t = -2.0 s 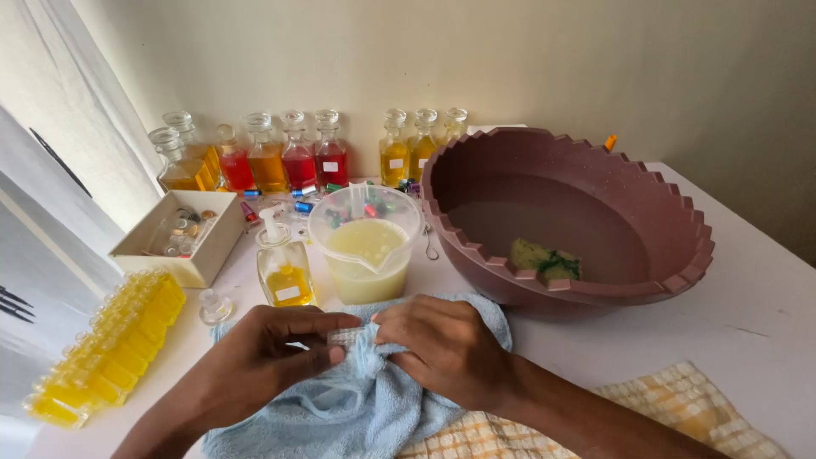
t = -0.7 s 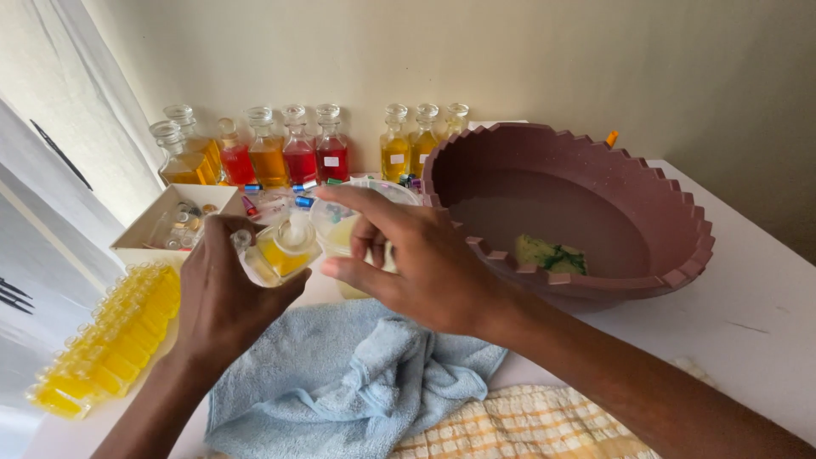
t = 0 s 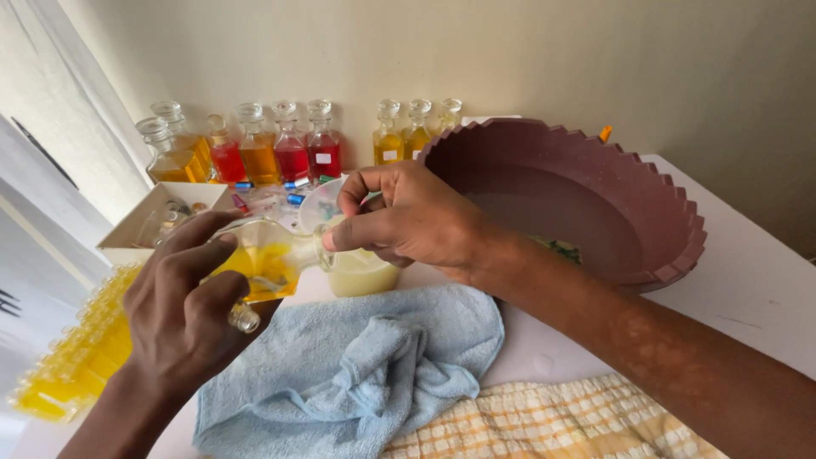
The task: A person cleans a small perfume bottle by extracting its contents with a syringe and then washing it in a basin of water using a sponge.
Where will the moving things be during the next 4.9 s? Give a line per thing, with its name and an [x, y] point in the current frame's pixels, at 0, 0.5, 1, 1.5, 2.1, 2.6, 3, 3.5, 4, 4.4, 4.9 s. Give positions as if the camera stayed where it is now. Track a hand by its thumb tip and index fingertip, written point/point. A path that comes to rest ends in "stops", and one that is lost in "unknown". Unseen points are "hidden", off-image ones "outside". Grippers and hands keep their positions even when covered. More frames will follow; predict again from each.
square glass bottle of yellow perfume: [265, 259] [266, 226] [269, 232] [269, 236] [299, 263] [296, 254] stops
plastic syringe: [306, 252] [322, 217] [329, 204] [338, 163] [353, 154] [376, 93] [363, 127] [371, 181] [351, 201] [336, 199] [340, 199]
small clear glass vial: [242, 316] [246, 300] [226, 267] [204, 232] [249, 244] [200, 209] [341, 259] [345, 268] [350, 281] [335, 276] [345, 287]
left hand: [284, 271]/[234, 280] [259, 243]/[239, 251] [305, 237]/[229, 230] [296, 265]/[223, 234] [314, 279]/[263, 251] [237, 234]/[220, 205] [355, 290]/[368, 277] [359, 293]/[371, 282] [372, 280]/[381, 282] [352, 270]/[367, 282] [369, 284]/[380, 283]
right hand: [325, 244]/[358, 227] [345, 215]/[403, 176] [342, 185]/[384, 164] [351, 136]/[379, 132] [390, 117]/[406, 120] [434, 54]/[441, 71] [407, 50]/[418, 83] [374, 111]/[393, 118] [315, 126]/[322, 149] [304, 90]/[288, 168] [317, 117]/[341, 177]

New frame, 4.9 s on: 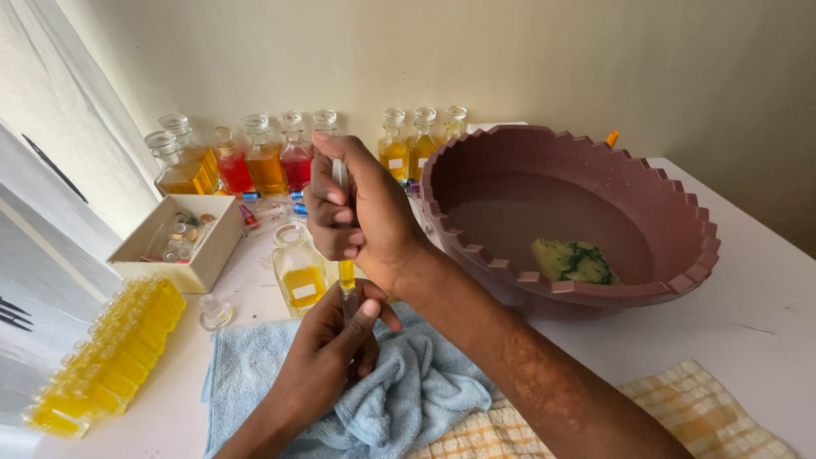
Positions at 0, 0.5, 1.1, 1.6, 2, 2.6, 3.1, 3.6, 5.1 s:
plastic syringe: [343, 223] [349, 228] [349, 236] [350, 240] [351, 242] [350, 249] [352, 247] [337, 231] [357, 235]
left hand: [374, 302]/[385, 300] [369, 334]/[383, 301] [343, 310]/[376, 297] [347, 312]/[378, 304] [347, 310]/[378, 307] [347, 311]/[376, 310] [348, 312]/[376, 309] [342, 298]/[364, 298] [358, 294]/[379, 291]
right hand: [319, 137]/[344, 197] [329, 151]/[314, 193] [329, 164]/[279, 141] [329, 173]/[281, 130] [328, 177]/[283, 120] [323, 181]/[285, 106] [320, 177]/[288, 99] [311, 168]/[270, 153] [329, 177]/[293, 112]

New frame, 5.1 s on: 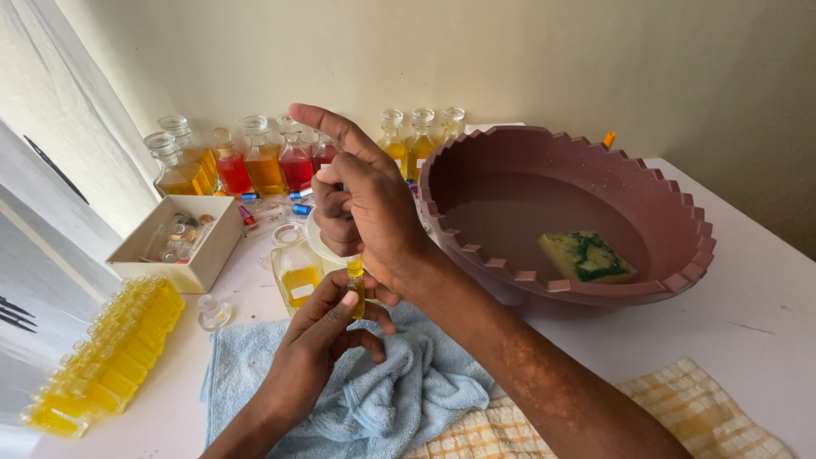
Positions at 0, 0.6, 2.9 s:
plastic syringe: [353, 236] [353, 232] [291, 237]
small clear glass vial: [357, 297] [359, 296] [89, 437]
left hand: [354, 295]/[376, 292] [356, 295]/[378, 288] [94, 426]/[41, 427]
right hand: [325, 178]/[289, 113] [330, 156]/[314, 114] [325, 181]/[327, 149]

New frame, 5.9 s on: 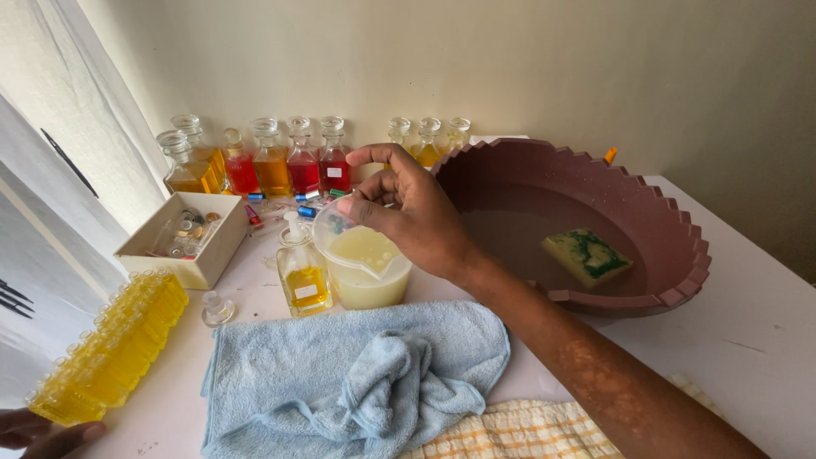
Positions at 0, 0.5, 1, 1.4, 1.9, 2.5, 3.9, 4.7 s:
small clear glass vial: hidden hidden hidden hidden [279, 226] [255, 152] hidden [361, 179]
right hand: [345, 206]/[349, 159] [347, 207]/[352, 161] [356, 202]/[364, 166] [362, 217]/[364, 180] [360, 224]/[360, 184] [339, 189]/[345, 146] [360, 253]/[360, 249] [365, 174]/[362, 156]

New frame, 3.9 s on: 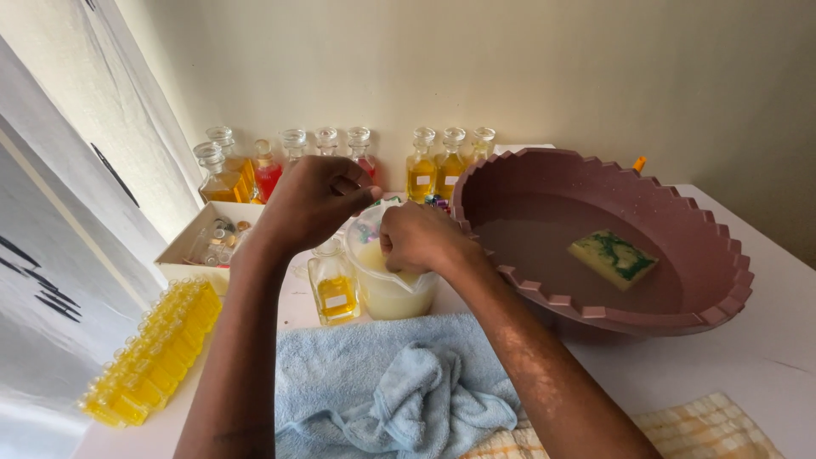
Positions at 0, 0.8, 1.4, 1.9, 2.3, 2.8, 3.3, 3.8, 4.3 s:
small clear glass vial: hidden [399, 191] [386, 179] [404, 137] [425, 113] [455, 80] [410, 172] [438, 93] hidden
left hand: [377, 195]/[371, 188] [392, 227]/[400, 186] [387, 205]/[389, 190] [387, 153]/[387, 168] [361, 132]/[387, 171] [359, 133]/[384, 170] [364, 130]/[389, 167] [373, 124]/[405, 161] [359, 116]/[397, 154]
right hand: [393, 263]/[392, 259] [405, 187]/[401, 169] [405, 199]/[384, 155] [394, 172]/[409, 106] [496, 88]/[499, 87] [453, 128]/[471, 61] [422, 184]/[440, 141] [447, 87]/[468, 67] [517, 100]/[533, 58]

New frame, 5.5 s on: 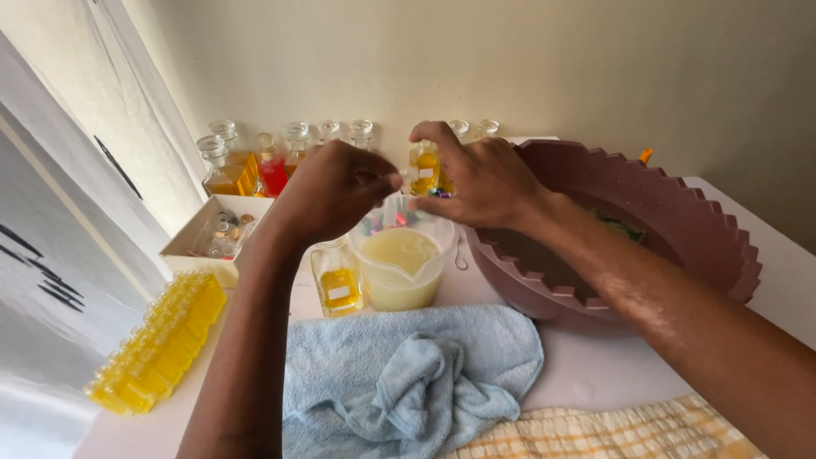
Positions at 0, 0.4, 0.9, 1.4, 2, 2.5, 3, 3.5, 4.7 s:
square glass bottle of yellow perfume: [337, 278] [337, 278] [337, 278] [337, 278] [337, 278] [333, 273] [325, 257] [324, 263] [324, 263]
plastic syringe: [327, 243] [327, 243] [327, 243] [327, 243] [327, 243] [328, 235] [319, 221] hidden hidden
small clear glass vial: [404, 177] [395, 211] [399, 173] [417, 161] [399, 183] [385, 200] [399, 193] [391, 179] [384, 172]
left hand: [395, 188]/[392, 184] [387, 196]/[383, 217] [386, 163]/[394, 176] [400, 152]/[400, 134] [331, 268]/[336, 217] [335, 260]/[319, 240] [319, 243]/[309, 217] [380, 205]/[390, 175] [398, 185]/[384, 179]
right hand: [416, 199]/[416, 134] [439, 192]/[425, 135] [409, 190]/[401, 157] [405, 179]/[402, 168] [408, 261]/[411, 255] [392, 216]/[391, 209] [399, 203]/[396, 192] [386, 192]/[388, 184] [394, 200]/[380, 143]

